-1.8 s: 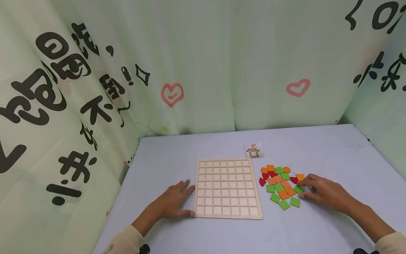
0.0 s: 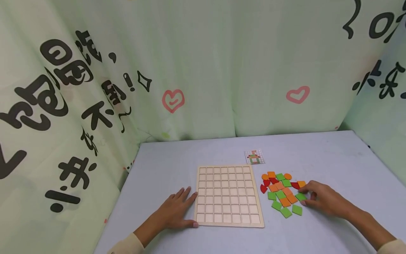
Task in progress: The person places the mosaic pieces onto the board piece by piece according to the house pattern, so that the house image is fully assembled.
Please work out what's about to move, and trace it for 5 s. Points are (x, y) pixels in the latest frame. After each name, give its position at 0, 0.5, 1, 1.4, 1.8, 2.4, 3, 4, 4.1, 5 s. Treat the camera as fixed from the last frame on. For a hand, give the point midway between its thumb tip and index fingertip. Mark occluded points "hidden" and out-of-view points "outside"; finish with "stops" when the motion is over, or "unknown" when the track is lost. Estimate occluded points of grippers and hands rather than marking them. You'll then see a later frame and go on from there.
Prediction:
green square tile: (301, 198) (301, 197) (301, 198) (301, 199) (300, 198) (295, 192) (272, 196) (230, 208) (226, 210) (210, 217)
right hand: (303, 198) (300, 198) (299, 199) (299, 199) (299, 199) (294, 191) (274, 196) (235, 207) (231, 209) (215, 215)

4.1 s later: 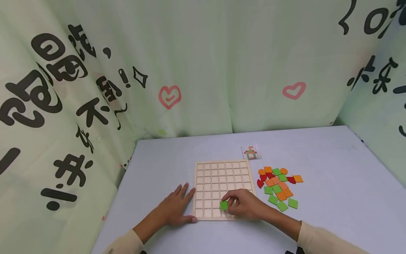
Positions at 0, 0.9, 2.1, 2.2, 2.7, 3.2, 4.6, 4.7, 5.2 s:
green square tile: (224, 205) (208, 212) stops
right hand: (229, 204) (213, 211) (238, 208) (247, 206) (291, 196) (301, 204) (292, 204) stops

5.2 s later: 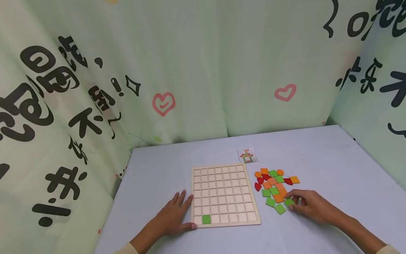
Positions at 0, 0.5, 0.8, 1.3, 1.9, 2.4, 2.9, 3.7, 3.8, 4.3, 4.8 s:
green square tile: (289, 202) (275, 200) (264, 200) (241, 205) (225, 206) (211, 209) (206, 209) stops
right hand: (289, 203) (277, 198) (266, 198) (246, 203) (230, 204) (216, 207) stops

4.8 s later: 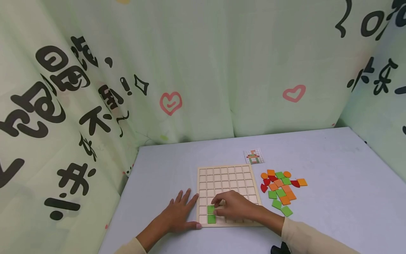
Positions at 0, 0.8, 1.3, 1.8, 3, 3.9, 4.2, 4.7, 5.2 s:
green square tile: (286, 211) (286, 211) (286, 211) (287, 209) (288, 209) (277, 207) (267, 205) (255, 201) (242, 199)
right hand: (218, 207) (269, 202) (288, 209) (287, 210) (290, 210) (278, 206) (271, 204) (259, 201) (247, 198)

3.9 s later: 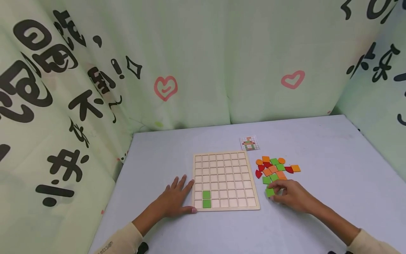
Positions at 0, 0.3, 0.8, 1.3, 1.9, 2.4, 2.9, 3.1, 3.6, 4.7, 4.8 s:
green square tile: (270, 193) (261, 191) (250, 187) (237, 186) (222, 186) (210, 186) (207, 187) stops
right hand: (272, 192) (265, 190) (254, 187) (242, 184) (228, 185) (216, 184) (212, 185) (212, 184) (211, 184) (235, 178) (242, 176)

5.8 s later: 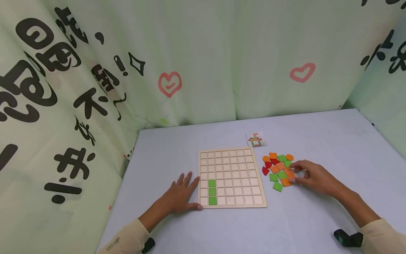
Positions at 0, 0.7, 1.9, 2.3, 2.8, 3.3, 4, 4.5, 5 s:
orange square tile: (291, 179) (292, 177) (292, 179) (292, 179) (286, 178) (266, 182) (249, 191) (237, 197) (230, 197)
right hand: (293, 173) (296, 176) (293, 178) (293, 178) (287, 177) (269, 181) (253, 189) (242, 196) (236, 196)

